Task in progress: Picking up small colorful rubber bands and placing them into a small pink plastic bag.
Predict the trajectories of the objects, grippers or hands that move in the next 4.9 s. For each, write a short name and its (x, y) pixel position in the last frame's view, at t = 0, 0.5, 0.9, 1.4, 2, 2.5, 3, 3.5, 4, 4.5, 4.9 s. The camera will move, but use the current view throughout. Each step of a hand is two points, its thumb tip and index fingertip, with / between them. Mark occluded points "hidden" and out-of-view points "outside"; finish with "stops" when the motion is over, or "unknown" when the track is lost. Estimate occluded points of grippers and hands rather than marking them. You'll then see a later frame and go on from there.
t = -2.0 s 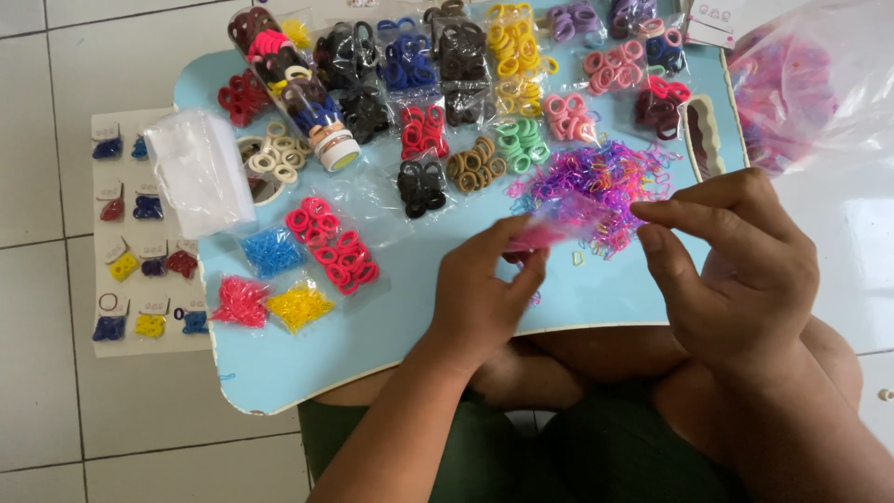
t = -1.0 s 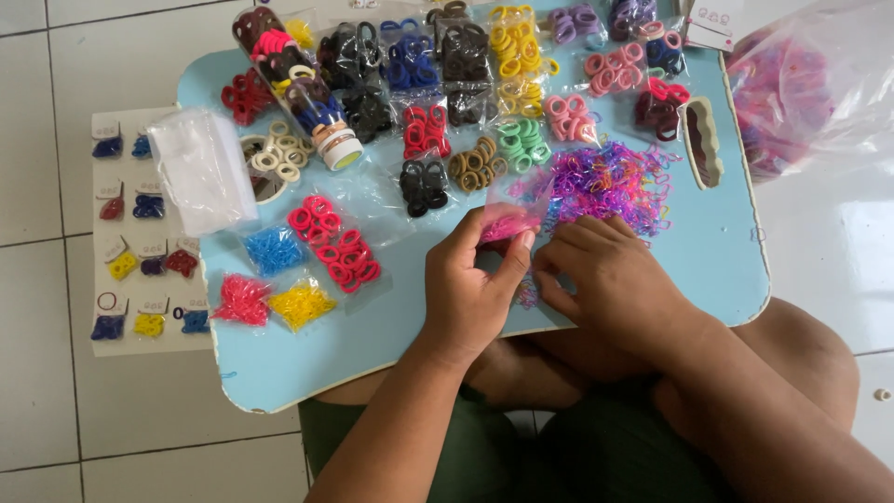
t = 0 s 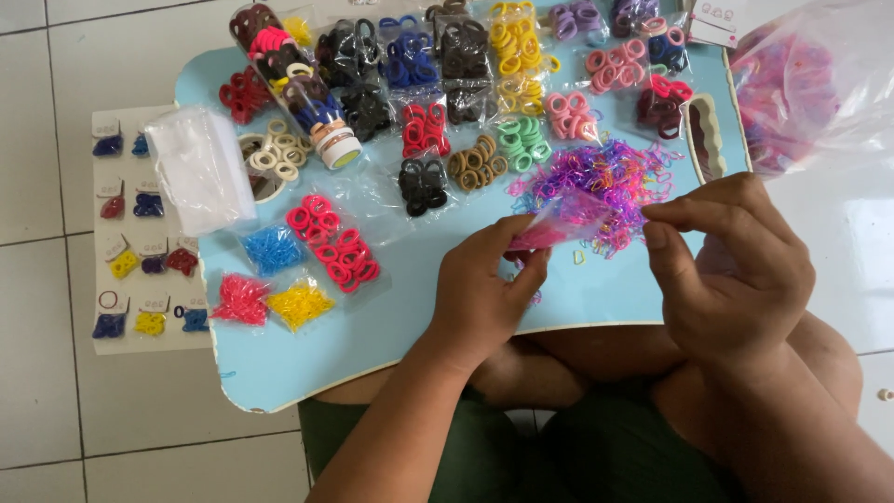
small plastic bag of pink rubber bands: (556, 228) (479, 207) (499, 215) (501, 216) (503, 218) (501, 217) (516, 223) (572, 239) (521, 219) (509, 213) (509, 213)
left hand: (543, 253)/(538, 222) (510, 229)/(504, 208) (520, 232)/(512, 209) (522, 232)/(514, 212) (522, 233)/(515, 214) (522, 232)/(514, 213) (530, 235)/(527, 211) (544, 261)/(552, 233) (535, 240)/(532, 226) (520, 228)/(525, 224) (519, 228)/(525, 227)
right hand: (650, 216)/(652, 213) (542, 276)/(540, 270) (523, 269)/(542, 270) (550, 264)/(560, 256) (540, 262)/(541, 256) (542, 261)/(538, 252) (559, 247)/(554, 238) (636, 221)/(636, 219) (636, 214)/(627, 214) (544, 284)/(551, 282) (549, 269)/(555, 268)

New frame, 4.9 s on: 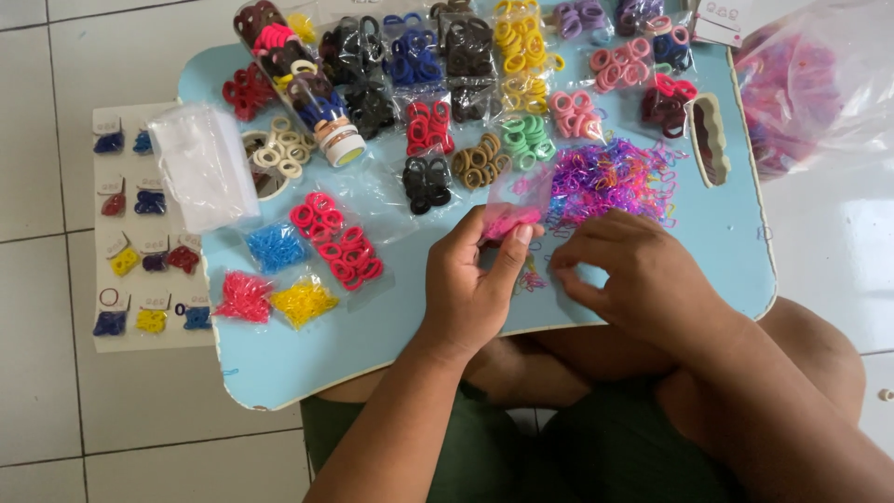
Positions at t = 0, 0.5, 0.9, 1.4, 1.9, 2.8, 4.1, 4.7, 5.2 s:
small plastic bag of pink rubber bands: (514, 211) (516, 210) (527, 217) (572, 238) (525, 221) (522, 215) (523, 220) (513, 212) (530, 222)
left hand: (524, 225)/(530, 225) (526, 227)/(529, 225) (537, 235)/(539, 221) (553, 260)/(553, 232) (540, 238)/(536, 221) (536, 235)/(531, 226) (546, 242)/(544, 221) (531, 235)/(530, 219) (540, 240)/(544, 212)
right hand: (553, 268)/(559, 267) (549, 279)/(571, 281) (592, 276)/(595, 283) (644, 231)/(658, 239) (603, 239)/(599, 227) (561, 266)/(562, 269) (645, 205)/(636, 197) (562, 273)/(566, 275) (601, 234)/(597, 233)

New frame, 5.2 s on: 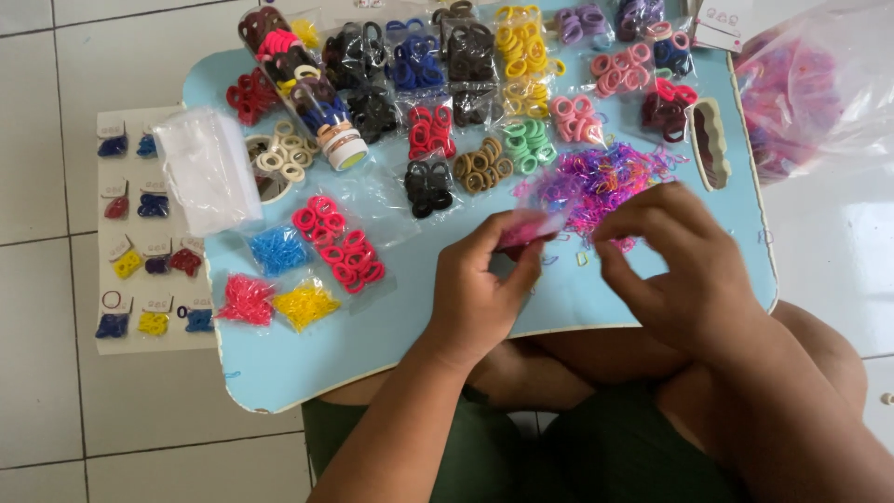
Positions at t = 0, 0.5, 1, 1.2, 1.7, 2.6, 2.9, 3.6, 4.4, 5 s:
small plastic bag of pink rubber bands: (531, 225) (577, 236) (572, 243) (564, 259) (557, 256) (548, 228) (511, 211) stops
left hand: (541, 243)/(545, 216) (549, 262)/(561, 231) (553, 265)/(568, 232) (570, 262)/(572, 242) (573, 262)/(575, 236) (536, 242)/(546, 222) (524, 231)/(524, 214) (523, 231)/(526, 217) stops
right hand: (602, 237)/(598, 236) (640, 223)/(642, 230) (623, 265)/(601, 244) (593, 276)/(579, 258) (587, 276)/(567, 247) (643, 239)/(641, 203) (563, 290)/(546, 282) (568, 272)/(557, 258) (574, 254)/(567, 249) (562, 265)/(550, 250)

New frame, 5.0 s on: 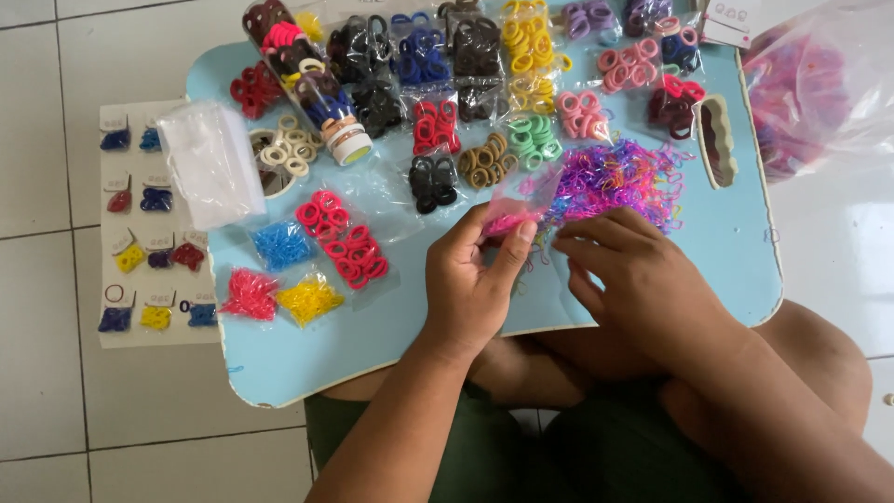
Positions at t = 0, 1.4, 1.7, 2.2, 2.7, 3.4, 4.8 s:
right hand: (567, 263)/(555, 247) (655, 179)/(658, 180) (656, 185)/(658, 176) (650, 179)/(650, 174) (546, 278)/(542, 269) (564, 274)/(547, 264) (566, 278)/(570, 282)

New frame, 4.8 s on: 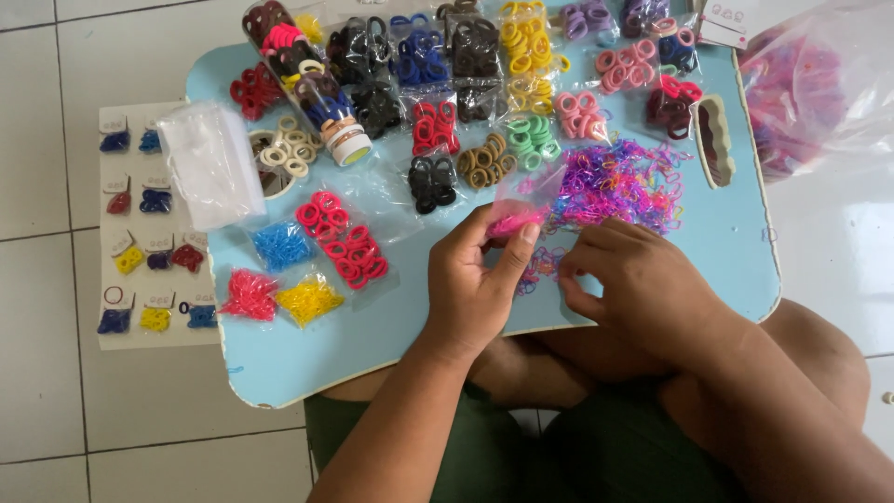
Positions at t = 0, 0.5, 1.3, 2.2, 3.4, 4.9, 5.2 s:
small plastic bag of pink rubber bands: (522, 211) (575, 234) (523, 211) (527, 212) (552, 227) (576, 235) (540, 215)
left hand: (531, 230)/(534, 219) (559, 252)/(563, 229) (529, 228)/(532, 211) (533, 230)/(533, 214) (554, 244)/(553, 223) (561, 252)/(564, 233) (544, 236)/(541, 216)
right hand: (565, 277)/(569, 281) (650, 225)/(661, 226) (605, 218)/(607, 213) (573, 266)/(577, 273) (640, 204)/(644, 204) (643, 225)/(638, 220) (611, 256)/(606, 246)

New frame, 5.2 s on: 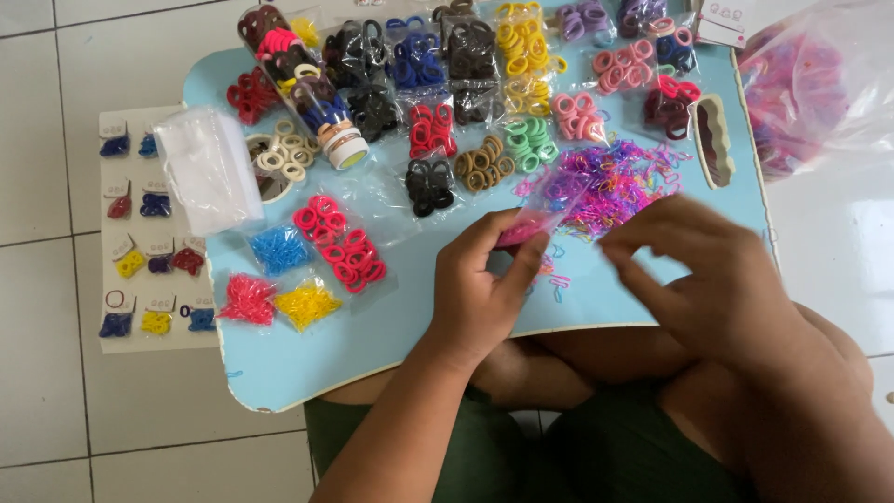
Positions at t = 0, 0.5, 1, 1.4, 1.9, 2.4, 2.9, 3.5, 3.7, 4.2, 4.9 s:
small plastic bag of pink rubber bands: (538, 217) (540, 219) (542, 220) (551, 226) (573, 245) (569, 240) (548, 261) (532, 232) (524, 221) (524, 223) (533, 232)
left hand: (542, 237)/(538, 218) (543, 237)/(544, 219) (545, 240)/(543, 219) (549, 245)/(548, 223) (564, 256)/(567, 235) (558, 255)/(564, 237) (567, 261)/(571, 238) (543, 241)/(543, 221) (529, 237)/(531, 220) (531, 238)/(531, 218) (543, 239)/(537, 220)
right hand: (609, 257)/(604, 247) (571, 295)/(574, 275) (571, 274)/(576, 281) (628, 242)/(630, 244) (639, 224)/(648, 235) (643, 243)/(635, 232) (578, 285)/(557, 252) (642, 260)/(628, 238) (570, 259)/(564, 247) (566, 259)/(560, 251) (591, 243)/(587, 230)

